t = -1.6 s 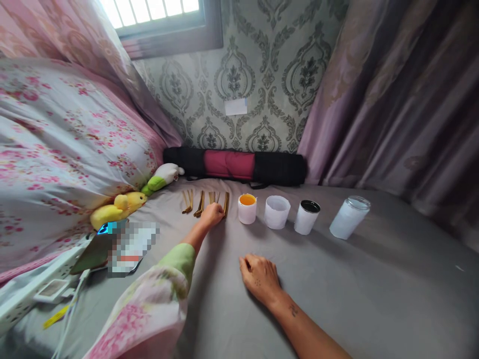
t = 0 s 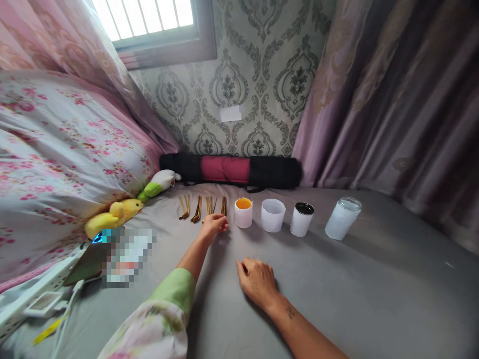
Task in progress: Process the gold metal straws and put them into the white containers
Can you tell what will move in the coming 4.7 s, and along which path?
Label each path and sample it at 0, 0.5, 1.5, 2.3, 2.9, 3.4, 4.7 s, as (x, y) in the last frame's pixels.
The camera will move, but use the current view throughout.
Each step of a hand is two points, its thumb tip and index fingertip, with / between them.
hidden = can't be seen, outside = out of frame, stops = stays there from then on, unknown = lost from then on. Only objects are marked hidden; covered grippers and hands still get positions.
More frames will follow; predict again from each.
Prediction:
gold metal straw: (215, 218) (217, 223) (233, 223) (257, 224) (264, 238) (260, 243) (266, 240)
left hand: (228, 217)/(226, 218) (229, 226)/(229, 223) (238, 249)/(240, 240) (244, 261)/(252, 252) (246, 267)/(255, 257) (245, 262)/(251, 256) (243, 254)/(249, 255)
right hand: (241, 263)/(244, 275) (240, 263)/(244, 274) (245, 256)/(244, 268) (262, 238)/(255, 242) (267, 236)/(259, 240) (262, 238)/(260, 240) (263, 240)/(259, 242)

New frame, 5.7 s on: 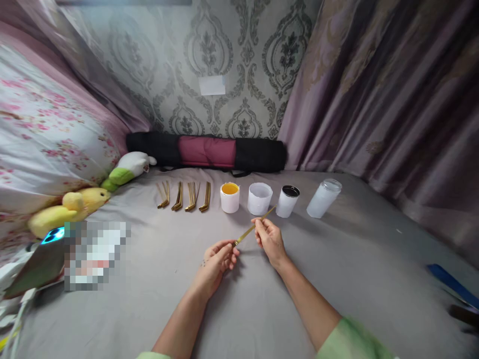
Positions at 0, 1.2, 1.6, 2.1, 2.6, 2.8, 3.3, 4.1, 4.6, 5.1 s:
gold metal straw: (254, 225) (256, 228) (255, 231) (274, 227) (332, 201) (345, 193) (371, 169) (356, 171) (344, 177) (340, 181)
left hand: (234, 244)/(236, 242) (234, 245)/(236, 242) (234, 247)/(236, 243) (225, 245)/(229, 240) (220, 245)/(223, 238) stops
right hand: (258, 221)/(252, 223) (281, 211)/(273, 212) (283, 211)/(276, 215) (307, 202)/(300, 207) (371, 175)/(362, 182) (388, 167)/(378, 171) (423, 140)/(404, 146) (385, 149)/(371, 153) (361, 159)/(351, 163) (346, 167)/(344, 171)

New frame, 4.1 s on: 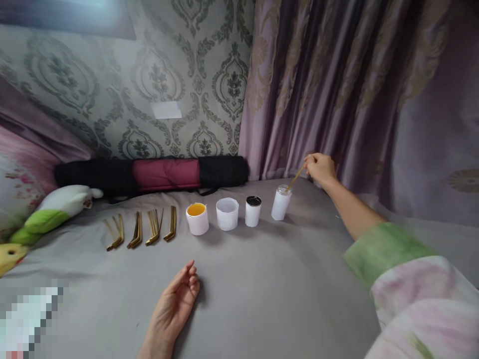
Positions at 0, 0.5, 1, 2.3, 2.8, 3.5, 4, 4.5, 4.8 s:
gold metal straw: (296, 177) (290, 181) (288, 186) stops
left hand: (188, 273)/(192, 264) (189, 273)/(192, 263) (189, 273)/(192, 263) (189, 273)/(192, 263) (189, 272)/(192, 263) (189, 270)/(191, 262) (188, 269)/(191, 262) (188, 269)/(191, 262) (189, 262)/(192, 258)
right hand: (310, 157)/(303, 161) (299, 166)/(294, 170) (291, 174)/(290, 177) (288, 182)/(288, 184) (289, 181)/(289, 186) (299, 193)/(298, 195) unknown

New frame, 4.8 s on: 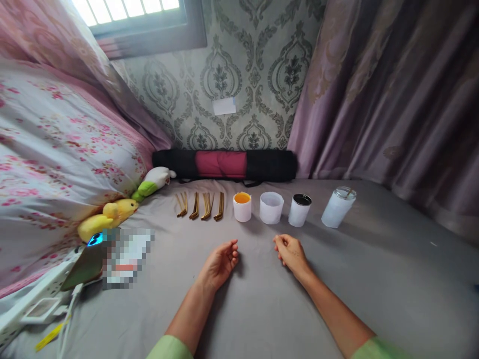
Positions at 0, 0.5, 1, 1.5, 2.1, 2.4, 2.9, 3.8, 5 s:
left hand: (233, 244)/(235, 241) (221, 213)/(221, 212) (219, 212)/(218, 212) (221, 214)/(219, 214) (221, 216)/(220, 215) (221, 215)/(220, 215) (220, 215)/(220, 215) (221, 213)/(221, 213) (228, 214)/(228, 215)

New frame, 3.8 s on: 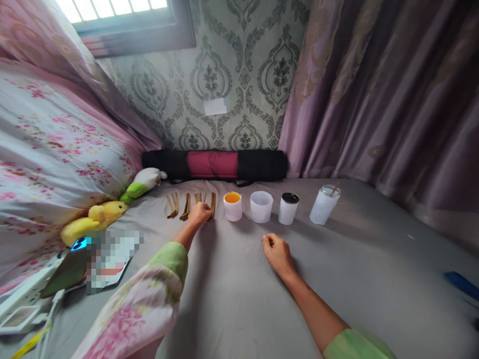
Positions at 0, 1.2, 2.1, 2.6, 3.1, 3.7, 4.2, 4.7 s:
gold metal straw: hidden (204, 215) (215, 217) (218, 222) (229, 222) (244, 225) (253, 232) (256, 234)
left hand: (211, 212)/(212, 212) (218, 214)/(218, 214) (222, 232)/(221, 227) (226, 247)/(227, 237) (231, 256)/(234, 245) (236, 260)/(243, 252) (240, 264)/(248, 257) (241, 264)/(249, 258)
right hand: (266, 237)/(262, 242) (265, 237)/(262, 242) (264, 237)/(262, 242) (263, 239)/(261, 243) (261, 240)/(258, 242) (254, 240)/(251, 241) (257, 235)/(251, 239) (258, 235)/(253, 238)

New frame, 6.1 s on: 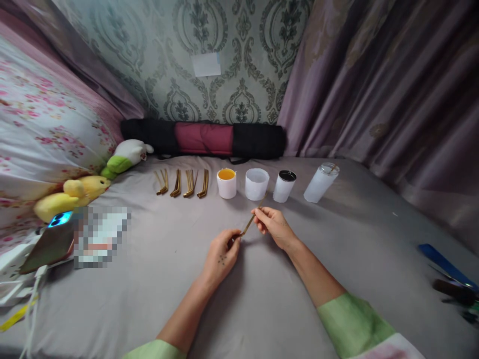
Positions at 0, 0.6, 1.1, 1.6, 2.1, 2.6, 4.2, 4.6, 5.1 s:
gold metal straw: (251, 219) (257, 213) (262, 209) (259, 214) (261, 215) (260, 218) (273, 211) (327, 180) (368, 153)
right hand: (256, 210)/(253, 215) (260, 209)/(256, 213) (262, 208)/(259, 212) (261, 211)/(257, 215) (263, 212)/(259, 215) (282, 196)/(275, 199) (301, 184)/(298, 189) (366, 154)/(361, 161) (422, 129)/(410, 133)

